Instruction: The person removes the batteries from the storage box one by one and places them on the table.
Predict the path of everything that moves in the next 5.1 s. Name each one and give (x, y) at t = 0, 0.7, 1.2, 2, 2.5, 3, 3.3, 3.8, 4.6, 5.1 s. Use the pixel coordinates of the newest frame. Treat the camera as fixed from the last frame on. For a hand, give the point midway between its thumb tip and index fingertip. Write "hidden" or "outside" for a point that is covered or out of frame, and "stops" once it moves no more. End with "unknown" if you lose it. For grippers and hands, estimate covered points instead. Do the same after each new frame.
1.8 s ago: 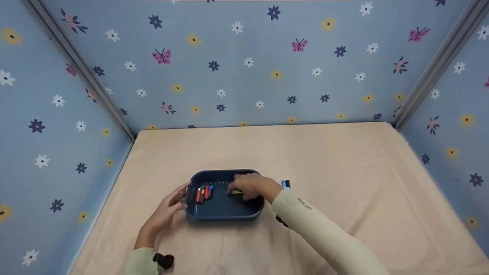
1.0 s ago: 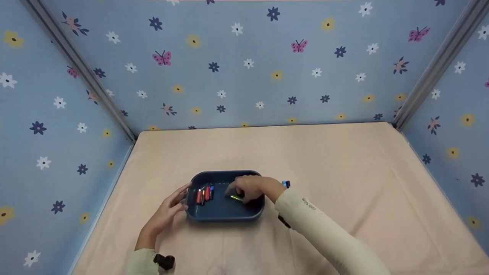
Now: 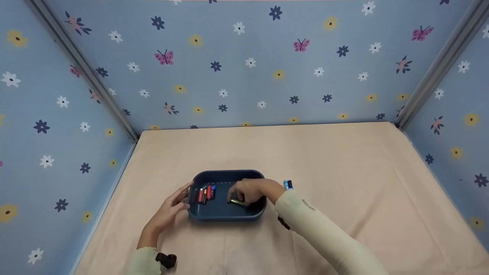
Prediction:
green battery: (238, 202) (231, 188) (233, 184) (258, 175) (283, 175) (295, 180) (295, 185) stops
right hand: (231, 198) (225, 185) (225, 181) (251, 172) (275, 172) (289, 177) (290, 182) (289, 184) (287, 184) (285, 179)

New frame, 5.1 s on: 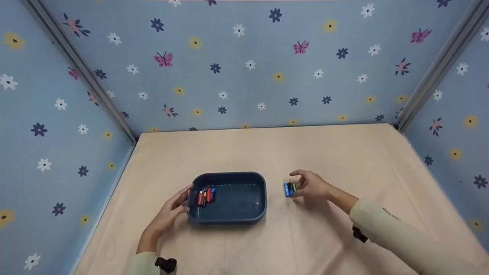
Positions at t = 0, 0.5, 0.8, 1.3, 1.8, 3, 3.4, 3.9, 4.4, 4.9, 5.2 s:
right hand: (286, 182) (281, 177) (279, 171) (270, 165) (254, 165) (221, 179) (212, 184) (208, 188) (207, 192) stops

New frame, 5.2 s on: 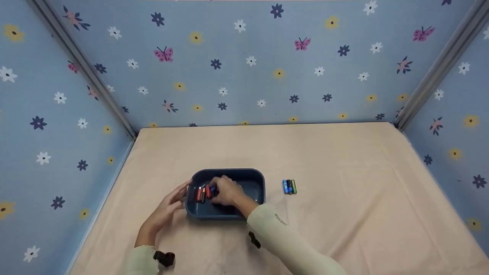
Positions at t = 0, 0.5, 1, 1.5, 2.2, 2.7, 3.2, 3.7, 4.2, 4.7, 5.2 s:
blue and black battery: (214, 190) (218, 193) (220, 195) (219, 192) (218, 185) (226, 183) (235, 181) (246, 182) (267, 183) (289, 181) (298, 184)
right hand: (205, 190) (211, 191) (213, 194) (213, 191) (212, 183) (219, 181) (228, 179) (240, 180) (261, 182) (282, 180) (291, 183)

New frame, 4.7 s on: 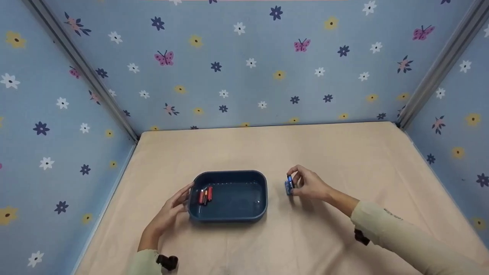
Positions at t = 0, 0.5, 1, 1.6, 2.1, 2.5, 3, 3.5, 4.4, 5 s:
right hand: (284, 181) (293, 184) (294, 185) (293, 184) (294, 173) (287, 165) (273, 167) (255, 168) (222, 173) (203, 181)

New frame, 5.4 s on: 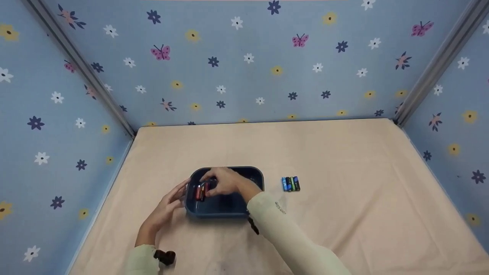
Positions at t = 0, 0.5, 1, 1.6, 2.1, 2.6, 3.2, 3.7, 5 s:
red battery: (206, 189) (206, 191) (208, 192) (217, 190) (220, 192) (222, 193) (218, 192) (218, 185) (249, 177)
right hand: (199, 184) (201, 188) (200, 191) (208, 191) (213, 191) (215, 191) (212, 190) (211, 183) (242, 174)

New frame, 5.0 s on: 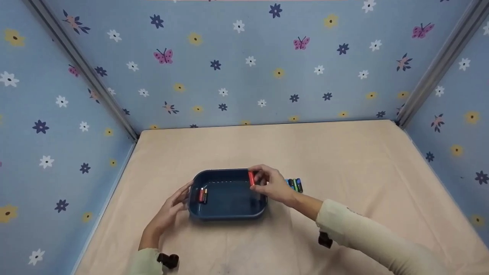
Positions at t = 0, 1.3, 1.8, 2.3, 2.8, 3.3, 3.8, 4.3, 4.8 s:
red battery: (251, 180) (305, 179) (304, 183) (303, 185) (303, 184) (303, 186) (303, 186) (303, 186) hidden
right hand: (245, 176) (298, 177) (296, 182) (295, 183) (294, 182) (292, 173) (281, 164) (267, 162) (249, 162)

